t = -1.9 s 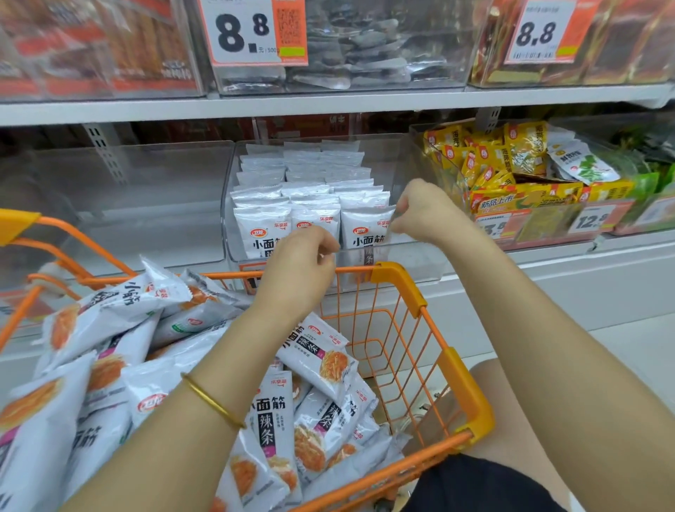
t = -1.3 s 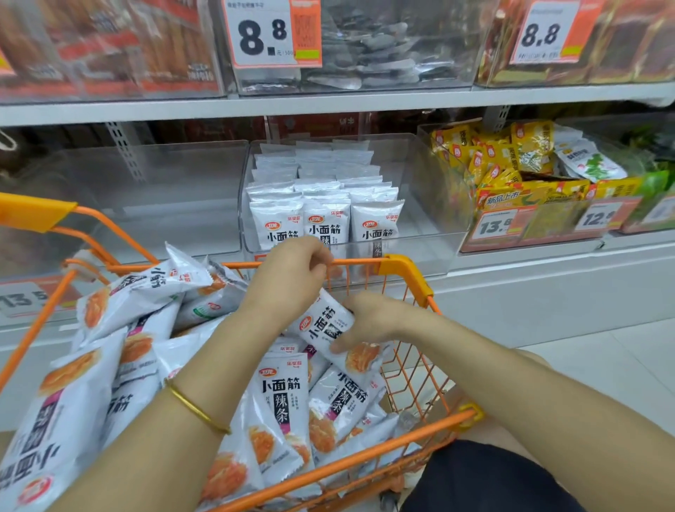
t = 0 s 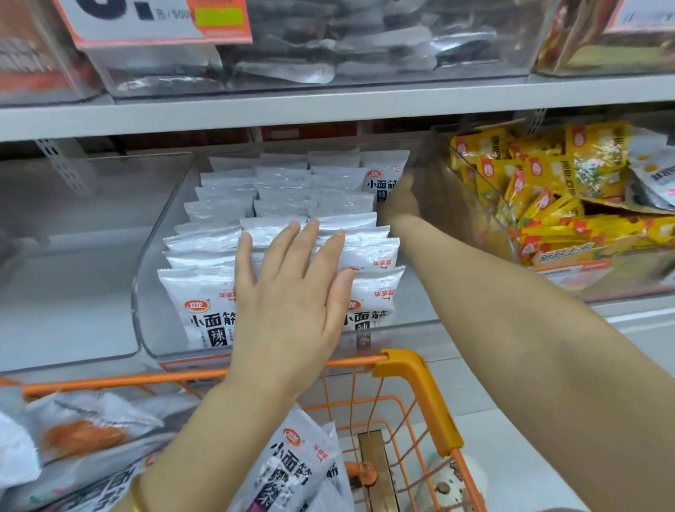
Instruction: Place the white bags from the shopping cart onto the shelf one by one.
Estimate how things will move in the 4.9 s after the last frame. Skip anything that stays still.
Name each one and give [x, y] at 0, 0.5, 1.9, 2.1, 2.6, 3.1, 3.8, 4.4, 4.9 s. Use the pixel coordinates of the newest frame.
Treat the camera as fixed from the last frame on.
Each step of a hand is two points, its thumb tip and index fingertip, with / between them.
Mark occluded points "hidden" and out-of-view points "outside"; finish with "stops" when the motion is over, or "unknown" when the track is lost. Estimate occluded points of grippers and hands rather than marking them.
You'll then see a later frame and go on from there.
white snack bag: outside outside [448, 200] [402, 196] [384, 190] [381, 188] [381, 188] [381, 188] hidden
white snack bag: [285, 464] [285, 464] [285, 464] [285, 464] [285, 464] [285, 464] [307, 456] [453, 200] [392, 198]
left hand: [344, 262]/[334, 238] [329, 285]/[325, 258] [362, 216]/[353, 189] [379, 238]/[369, 202] [381, 237]/[373, 213] [284, 337]/[299, 323] [310, 441]/[300, 385] [363, 233]/[350, 205] [366, 238]/[358, 208]
right hand: [388, 197]/[397, 182] [424, 200]/[422, 174] [449, 217]/[460, 204] [413, 209]/[422, 194] [391, 210]/[408, 196] [366, 320]/[349, 317] [324, 438]/[330, 437] [443, 222]/[468, 210] [397, 219]/[407, 209]

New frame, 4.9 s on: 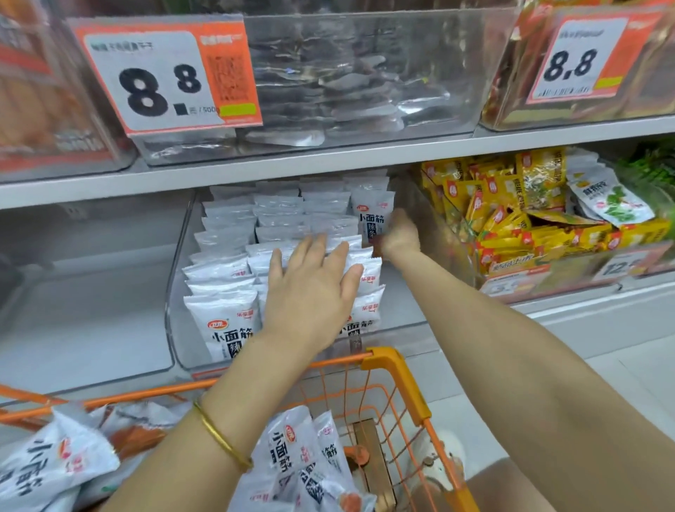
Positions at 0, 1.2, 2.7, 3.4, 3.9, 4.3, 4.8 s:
white snack bag: [372, 216] [358, 245] hidden hidden hidden hidden hidden
white snack bag: [287, 445] [289, 437] [380, 225] [370, 216] [367, 233] stops
left hand: [354, 261]/[345, 233] [250, 408]/[276, 387] [370, 273]/[352, 243] [358, 283]/[346, 256] [308, 402]/[320, 387] [289, 412]/[309, 389] [297, 416]/[314, 395]
right hand: [378, 234]/[386, 223] [299, 457]/[309, 457] [378, 246]/[392, 232] [388, 239]/[391, 230] [343, 467]/[345, 449] outside/[360, 506] outside

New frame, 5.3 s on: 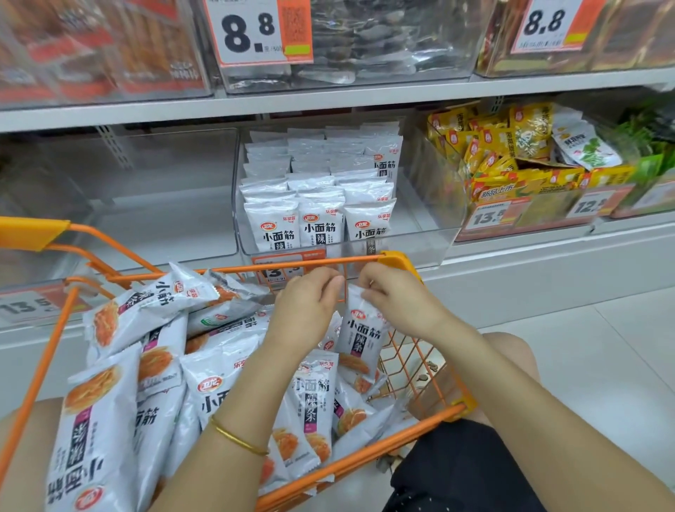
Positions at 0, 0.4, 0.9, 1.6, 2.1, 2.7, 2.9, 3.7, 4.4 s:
white snack bag: [362, 333] [367, 279] [408, 165] [389, 170] [390, 168] [390, 168] [390, 168] hidden hidden
white snack bag: hidden [349, 354] [349, 354] [349, 354] [349, 354] [346, 340] [354, 300] [395, 176] [391, 176]
left hand: [338, 276]/[344, 278] [354, 247]/[356, 254] [370, 201]/[362, 178] [366, 202]/[359, 181] [315, 267]/[328, 255] [322, 274]/[326, 264] [341, 262]/[334, 247] [376, 189]/[367, 170] [375, 188]/[368, 166]
right hand: [361, 289]/[361, 291] [386, 245]/[389, 242] [418, 173]/[432, 161] [394, 191]/[396, 186] [364, 258]/[354, 252] [351, 333]/[352, 330] [363, 297]/[359, 292] [406, 187]/[413, 176] [400, 196]/[410, 187]

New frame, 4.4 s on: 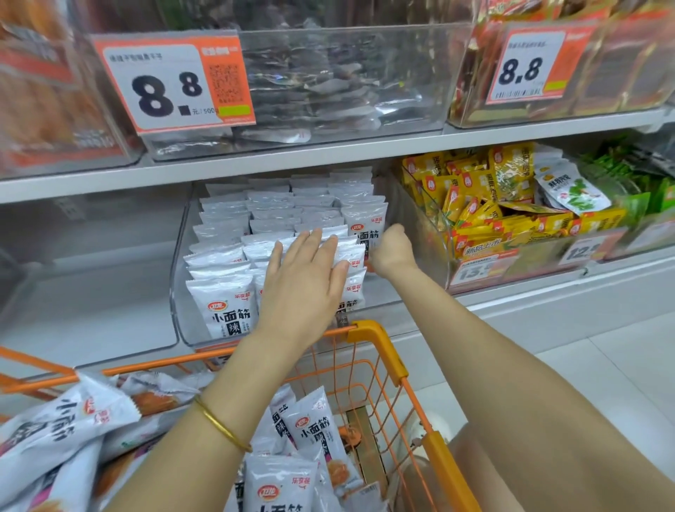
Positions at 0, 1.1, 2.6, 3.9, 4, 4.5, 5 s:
white snack bag: [365, 229] [358, 250] hidden hidden hidden hidden hidden
white snack bag: [321, 438] [333, 393] [357, 268] [357, 268] [357, 268] [357, 268] hidden
white snack bag: hidden hidden hidden [334, 450] [309, 437] [349, 351] [380, 244]
left hand: [343, 257]/[334, 228] [317, 341]/[314, 352] [335, 349]/[336, 346] [311, 406]/[311, 417] [294, 381]/[294, 401] [350, 368]/[330, 344] [333, 346]/[327, 291]
right hand: [377, 250]/[388, 238] [335, 359]/[341, 342] [385, 281]/[373, 267] [348, 352]/[333, 342] [358, 335]/[353, 329] [358, 317]/[351, 321] [390, 248]/[400, 232]

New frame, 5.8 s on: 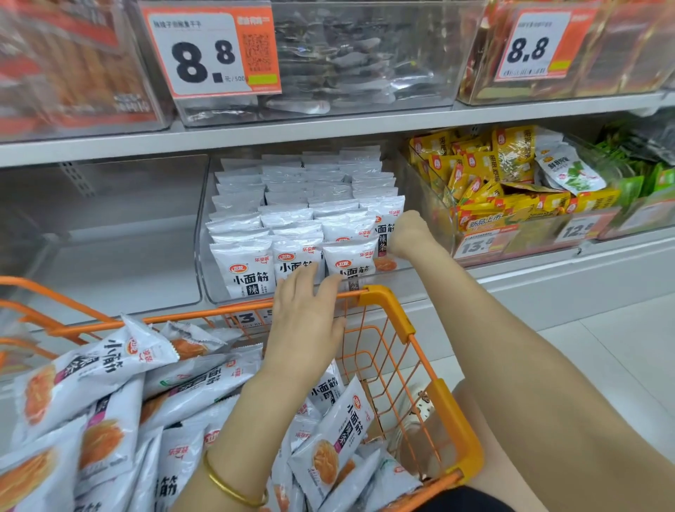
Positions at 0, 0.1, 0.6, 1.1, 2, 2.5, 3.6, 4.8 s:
white snack bag: [333, 441] [333, 441] [333, 451] [350, 321] [390, 231] [397, 236] [398, 239] hidden
white snack bag: hidden hidden hidden [344, 497] [344, 497] [344, 497] [368, 331] [402, 252]
left hand: [343, 307]/[342, 263] [342, 303]/[340, 263] [358, 417]/[344, 402] [339, 313]/[347, 297] [355, 312]/[357, 276] [348, 301]/[356, 280] [365, 310]/[365, 304] [359, 302]/[366, 279]
right hand: [398, 237]/[407, 224] [411, 230]/[415, 213] [367, 319]/[350, 314] [352, 304]/[361, 289] [402, 249]/[406, 237] [424, 240]/[424, 223] [380, 293]/[381, 289] [442, 239]/[446, 217]

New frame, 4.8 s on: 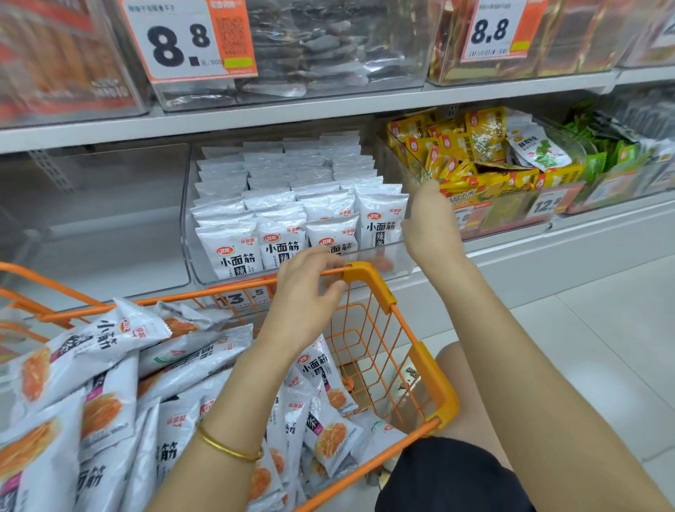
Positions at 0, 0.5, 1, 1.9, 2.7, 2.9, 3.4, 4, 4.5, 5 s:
white snack bag: [376, 435] [372, 418] [368, 402] [394, 196] [380, 229] [378, 231] [378, 235] [386, 239] stops
white snack bag: [86, 346] [86, 346] [86, 346] [86, 346] [86, 346] [86, 346] [86, 346] [86, 346] [96, 342] outside
orange shopping cart: [221, 385] [221, 385] [221, 385] [221, 385] [221, 385] [221, 385] [221, 385] [213, 416] [169, 474] outside
left hand: [342, 276]/[348, 255] [336, 285]/[344, 278] [335, 314]/[345, 312] [386, 222]/[372, 208] [332, 254]/[344, 233] [331, 255]/[342, 234] [333, 261]/[342, 237] [264, 306]/[281, 293] [86, 372]/[47, 338] outside

